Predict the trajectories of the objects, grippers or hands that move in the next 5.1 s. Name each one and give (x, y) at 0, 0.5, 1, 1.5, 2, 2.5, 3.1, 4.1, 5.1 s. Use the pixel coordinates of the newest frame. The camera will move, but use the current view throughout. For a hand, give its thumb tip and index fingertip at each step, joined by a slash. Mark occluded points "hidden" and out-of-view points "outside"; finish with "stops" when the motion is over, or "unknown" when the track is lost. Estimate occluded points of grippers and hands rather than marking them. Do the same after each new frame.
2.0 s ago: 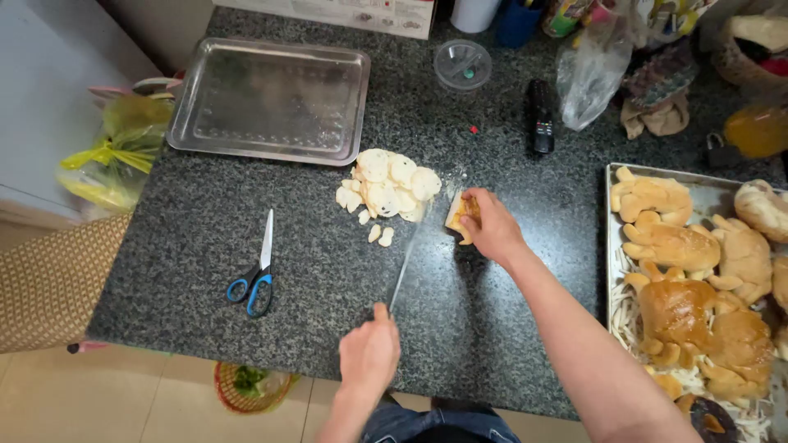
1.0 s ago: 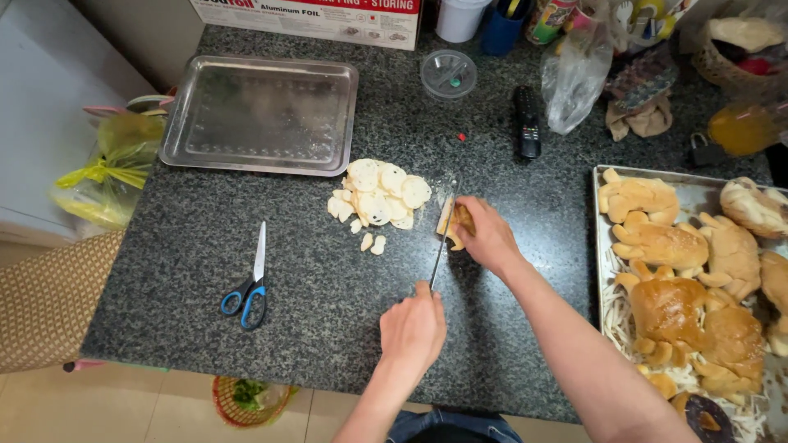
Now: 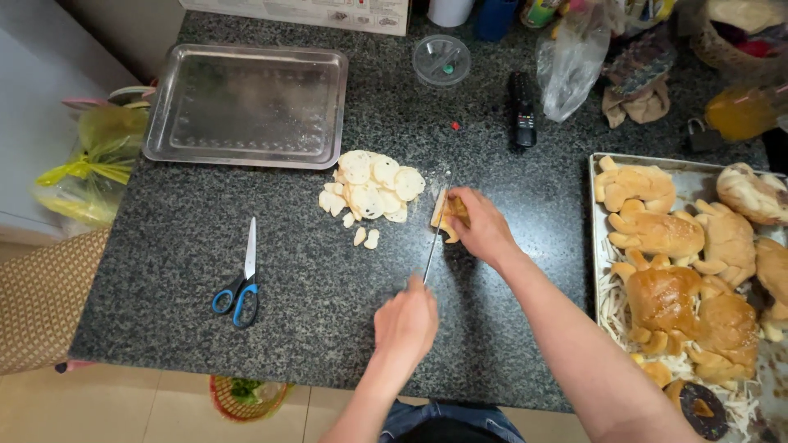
long serrated knife: (436, 236) (433, 242) (433, 244) (434, 236) (434, 229) (436, 226) (427, 248) (428, 239) (392, 247)
round bread slice: hidden hidden hidden hidden hidden hidden (435, 207) (432, 202) (410, 185)
left hand: (428, 294)/(418, 290) (423, 309)/(414, 305) (422, 314)/(408, 307) (424, 300)/(415, 293) (428, 289)/(417, 281) (424, 284)/(415, 283) (415, 318)/(404, 318) (413, 309)/(405, 309) (379, 320)/(368, 320)

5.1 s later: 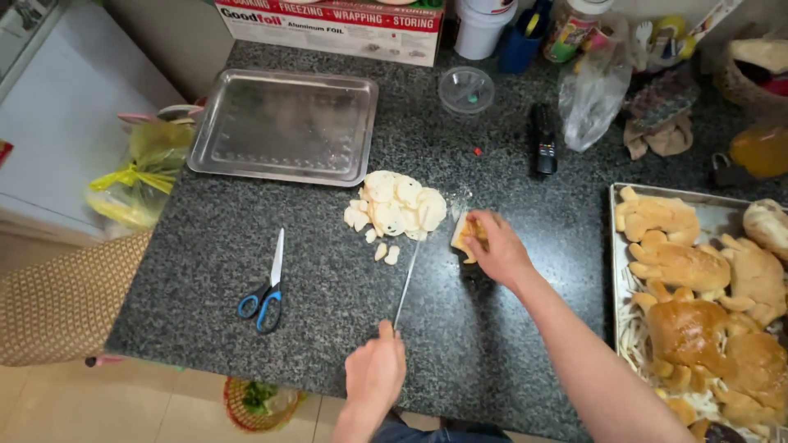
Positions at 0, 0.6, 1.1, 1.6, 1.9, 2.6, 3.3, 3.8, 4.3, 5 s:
long serrated knife: (411, 268) (460, 252) (461, 256) (457, 263) (456, 262) (460, 246) (450, 267) (452, 258) (456, 245) (447, 275)
left hand: (396, 339)/(384, 339) (450, 310)/(436, 309) (447, 316)/(436, 321) (445, 325)/(435, 323) (440, 327)/(432, 323) (449, 301)/(438, 303) (434, 330)/(424, 333) (438, 324)/(431, 323) (442, 305)/(436, 306) (431, 345)/(420, 343)

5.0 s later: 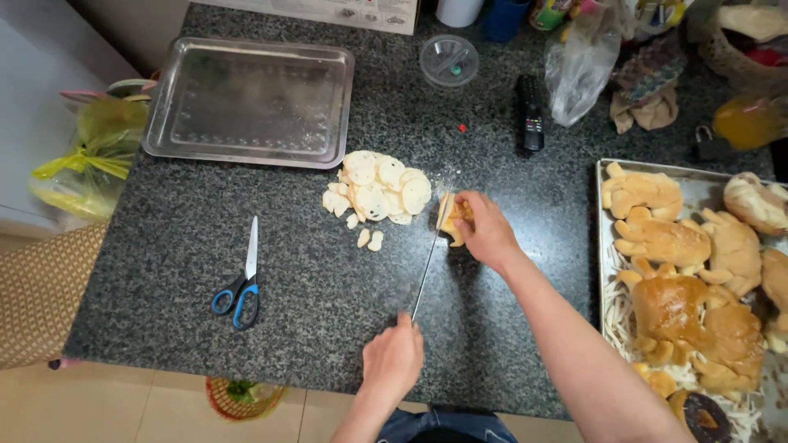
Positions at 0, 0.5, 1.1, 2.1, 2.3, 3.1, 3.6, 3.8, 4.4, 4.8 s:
long serrated knife: (430, 258) (432, 250) (429, 256) (412, 250) (442, 238) (445, 238) (444, 238) (445, 233) (438, 247) (436, 250)
round bread slice: (442, 210) (441, 209) (440, 209) (414, 190) stops
left hand: (416, 331)/(404, 329) (418, 317)/(409, 318) (416, 323)/(407, 318) (403, 306)/(396, 311) (431, 298)/(418, 295) (431, 301)/(422, 307) (432, 300)/(423, 298) (438, 296)/(428, 294) (426, 315)/(413, 309) (423, 319)/(411, 316)

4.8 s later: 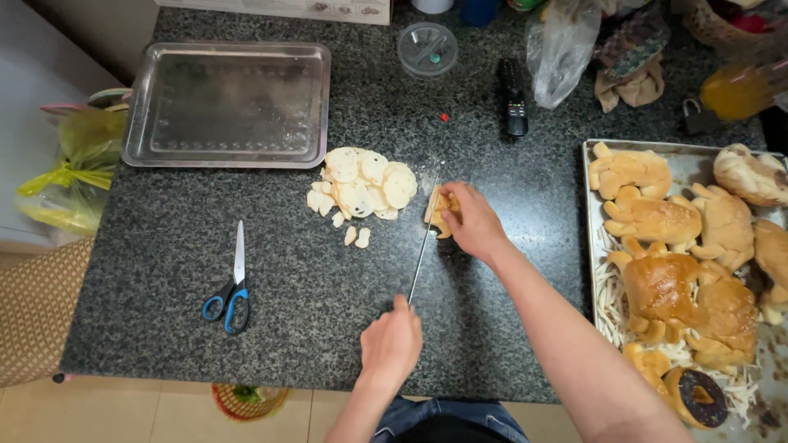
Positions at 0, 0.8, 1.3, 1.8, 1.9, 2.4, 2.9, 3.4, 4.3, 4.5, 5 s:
long serrated knife: (424, 246) (425, 236) (421, 243) (422, 242) (426, 224) (426, 228) (422, 242) (415, 263) (369, 244) (392, 242) (421, 232)
round bread slice: hidden hidden hidden hidden hidden (429, 205) (428, 205) (419, 202) (391, 180) stops
left hand: (413, 316)/(401, 314) (414, 306)/(406, 301) (410, 312)/(402, 309) (412, 311)/(402, 313) (416, 288)/(406, 284) (414, 291)/(405, 290) (410, 314)/(401, 313) (403, 340)/(392, 335) (365, 308)/(356, 311) (386, 298)/(378, 301) (414, 294)/(402, 299)

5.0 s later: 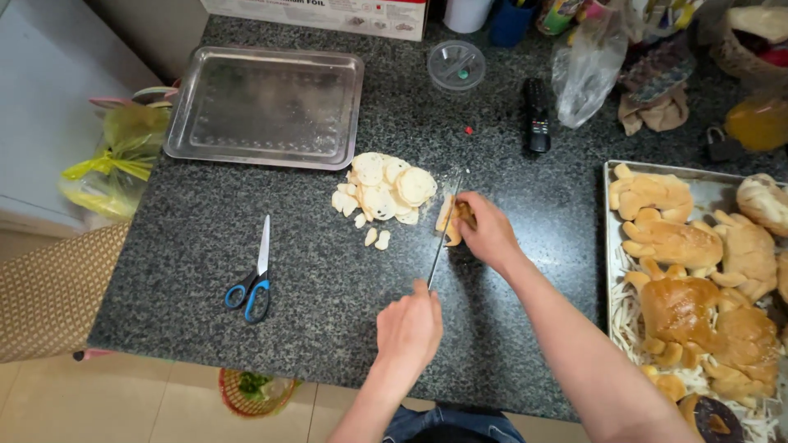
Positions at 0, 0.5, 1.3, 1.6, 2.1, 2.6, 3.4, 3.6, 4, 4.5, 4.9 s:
left hand: (433, 296)/(420, 301) (433, 300)/(421, 303) (435, 292)/(426, 289) (427, 311)/(418, 311) (428, 299)/(417, 304) (431, 288)/(420, 287) (424, 301)/(418, 298) (424, 292)/(420, 288) (427, 285)/(418, 282) (421, 310)/(411, 308) (421, 305)/(415, 305)

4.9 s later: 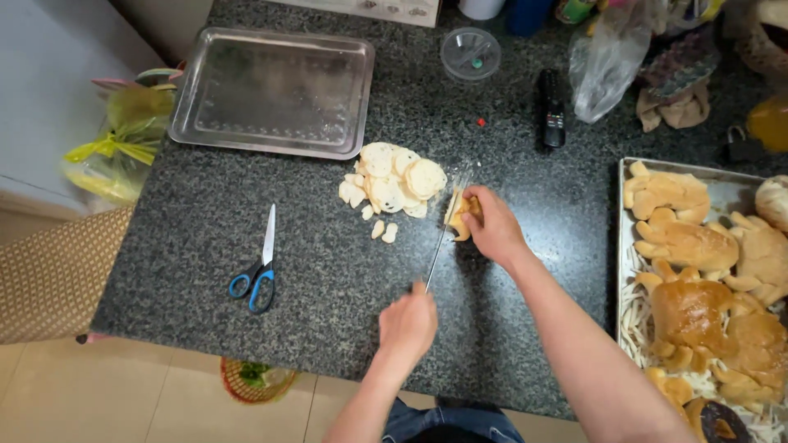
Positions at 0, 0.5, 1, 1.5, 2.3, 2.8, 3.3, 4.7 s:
long serrated knife: (445, 231) (439, 252) (416, 250) (452, 234) (458, 234) (459, 225) (458, 224) (451, 239)
round bread slice: (451, 207) (448, 204) (427, 178) (411, 181) stops
left hand: (429, 301)/(422, 300) (421, 331)/(410, 332) (396, 318)/(385, 319) (438, 297)/(425, 294) (443, 299)/(432, 300) (444, 290)/(435, 286) (445, 294)/(435, 284) (433, 310)/(422, 301)

